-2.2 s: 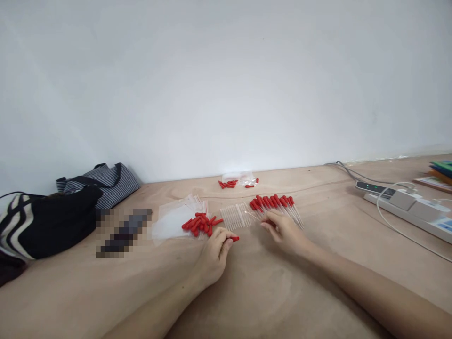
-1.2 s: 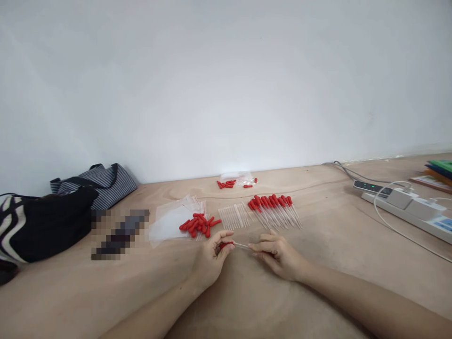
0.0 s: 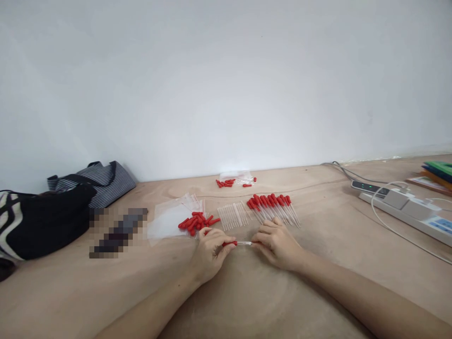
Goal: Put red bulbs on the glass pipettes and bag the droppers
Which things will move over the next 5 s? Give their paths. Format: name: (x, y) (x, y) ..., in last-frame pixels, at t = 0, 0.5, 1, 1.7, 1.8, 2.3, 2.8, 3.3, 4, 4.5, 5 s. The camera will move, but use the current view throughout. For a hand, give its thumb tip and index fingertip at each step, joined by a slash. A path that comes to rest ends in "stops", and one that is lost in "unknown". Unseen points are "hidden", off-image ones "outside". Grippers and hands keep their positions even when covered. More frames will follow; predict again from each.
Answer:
red rubber bulb: (230, 243) (245, 202) stops
clear glass pipette: (245, 243) (250, 212) hidden hidden hidden (253, 214) stops
clear glass pipette: hidden hidden hidden hidden hidden (257, 219) (249, 242) (246, 238) (243, 244) stops
left hand: (233, 244)/(235, 239) (205, 222)/(205, 219) (211, 231)/(205, 231) (207, 230)/(204, 235) (209, 230)/(207, 233) (226, 246)/(231, 245) (228, 241)/(231, 242) (232, 243)/(234, 240) (234, 246)/(234, 250) stops
right hand: (254, 243)/(255, 246) (253, 211)/(253, 214) (247, 207)/(251, 213) (249, 212)/(250, 212) (249, 211)/(251, 213) (266, 222)/(265, 227) (259, 242)/(258, 239) (256, 239)/(256, 244) (260, 246)/(244, 247) (252, 247)/(251, 254) (253, 250)/(248, 251)

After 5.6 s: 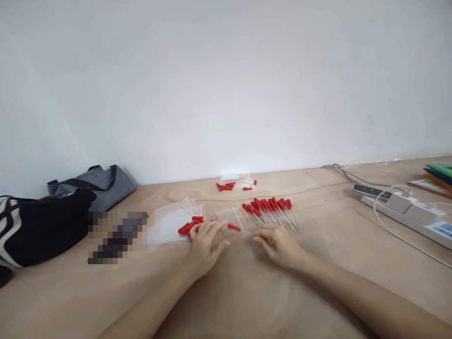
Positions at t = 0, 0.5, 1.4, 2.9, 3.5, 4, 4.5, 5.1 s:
red rubber bulb: (234, 227) (247, 208) hidden hidden hidden hidden hidden hidden
clear glass pipette: (249, 234) (256, 215) hidden hidden hidden hidden hidden hidden
red rubber bulb: hidden hidden (228, 248) (231, 247) (229, 254) (228, 257) (227, 251) (240, 213)
clear glass pipette: hidden hidden hidden (244, 247) (243, 251) (241, 254) (241, 249) (250, 219)
left hand: (225, 240)/(225, 228) (211, 231)/(211, 228) (228, 254)/(231, 247) (234, 249)/(236, 249) (235, 254)/(237, 257) (236, 256)/(236, 261) (234, 251)/(235, 255) (216, 233)/(214, 222)
right hand: (257, 237)/(254, 244) (260, 213)/(262, 216) (250, 211)/(249, 213) (252, 250)/(250, 256) (254, 251)/(248, 256) (246, 251)/(247, 259) (249, 249)/(244, 251) (254, 224)/(251, 228)

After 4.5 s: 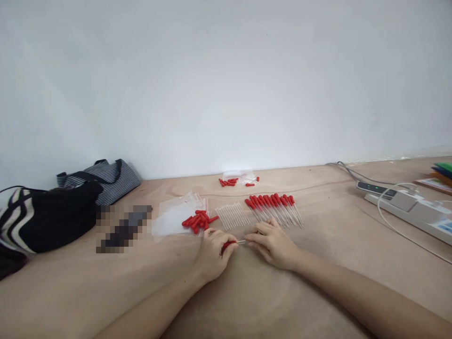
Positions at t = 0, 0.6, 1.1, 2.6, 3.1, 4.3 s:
red rubber bulb: (230, 244) (242, 207) (243, 202) stops
clear glass pipette: (243, 242) (253, 214) (248, 211) (252, 215) stops
left hand: (236, 245)/(237, 249) (218, 227)/(217, 216) (213, 221)/(215, 217) (233, 237)/(235, 236) (233, 237)/(236, 237) (236, 243)/(237, 245)
right hand: (251, 242)/(246, 245) (256, 219)/(253, 223) (249, 211)/(250, 213) (254, 242)/(243, 238) (252, 245)/(243, 243) (248, 240)/(246, 248)

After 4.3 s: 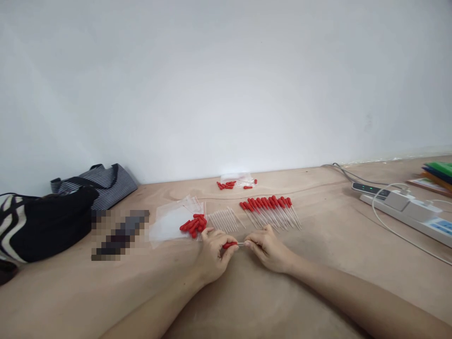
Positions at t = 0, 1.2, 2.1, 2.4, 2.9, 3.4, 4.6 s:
red rubber bulb: (230, 245) (242, 206) stops
clear glass pipette: (242, 244) (247, 214) (251, 218) stops
red rubber bulb: hidden hidden (218, 231) (236, 247) (236, 247) (234, 253) (234, 251)
clear glass pipette: hidden hidden (260, 224) (254, 242) (249, 248) (248, 252) (245, 250)
left hand: (235, 247)/(236, 249) (205, 222)/(200, 220) (217, 233)/(219, 234) (238, 252)/(242, 248) (239, 249)/(242, 251) (242, 253)/(242, 258) (240, 253)/(240, 258)
right hand: (247, 243)/(245, 251) (243, 215)/(245, 217) (266, 226)/(264, 231) (268, 246)/(255, 244) (258, 252)/(250, 254) (261, 251)/(251, 255) (252, 253)/(248, 258)

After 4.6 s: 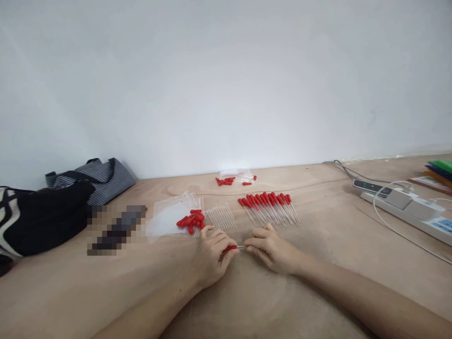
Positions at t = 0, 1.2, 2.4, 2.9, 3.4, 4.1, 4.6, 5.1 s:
red rubber bulb: (230, 248) (241, 202) stops
clear glass pipette: (242, 247) (247, 212) stops
red rubber bulb: hidden (186, 223) (230, 240) (226, 236) (226, 242) (230, 250) (228, 252) (230, 239)
clear glass pipette: hidden hidden (245, 239) (245, 233) (241, 243) (243, 248) (240, 250) (243, 239)
left hand: (237, 249)/(237, 254) (191, 222)/(192, 222) (231, 245)/(234, 241) (230, 241)/(232, 238) (232, 242)/(232, 245) (234, 250)/(235, 255) (234, 251)/(234, 257) (238, 252)/(236, 239)
right hand: (249, 250)/(245, 255) (247, 214)/(247, 215) (255, 243)/(248, 244) (254, 239)/(249, 241) (249, 248)/(245, 249) (254, 246)/(248, 250) (245, 246)/(249, 256) (249, 236)/(252, 249)

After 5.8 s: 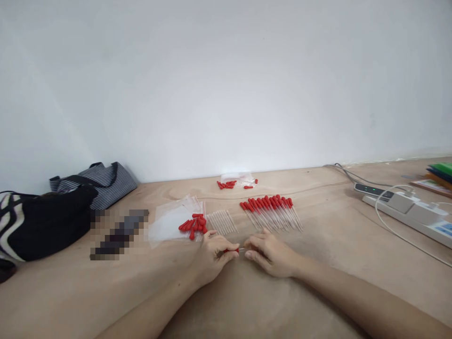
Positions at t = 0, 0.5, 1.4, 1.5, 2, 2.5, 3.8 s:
red rubber bulb: (233, 250) (237, 208) (231, 209) stops
clear glass pipette: (243, 249) (242, 216) (241, 220) stops
red rubber bulb: hidden hidden (198, 219) (202, 220) (233, 245) (230, 245) (231, 252)
clear glass pipette: hidden hidden hidden (234, 210) (253, 242) (246, 248) (244, 249)
left hand: (237, 254)/(240, 255) (196, 222)/(199, 219) (199, 221)/(203, 222) (201, 222)/(204, 220) (236, 250)/(233, 246) (237, 248)/(238, 243) (238, 253)/(240, 256)
right hand: (249, 253)/(248, 256) (245, 216)/(244, 215) (232, 215)/(236, 218) (235, 211)/(237, 215) (262, 247)/(250, 244) (251, 254)/(245, 255) (247, 248)/(244, 253)

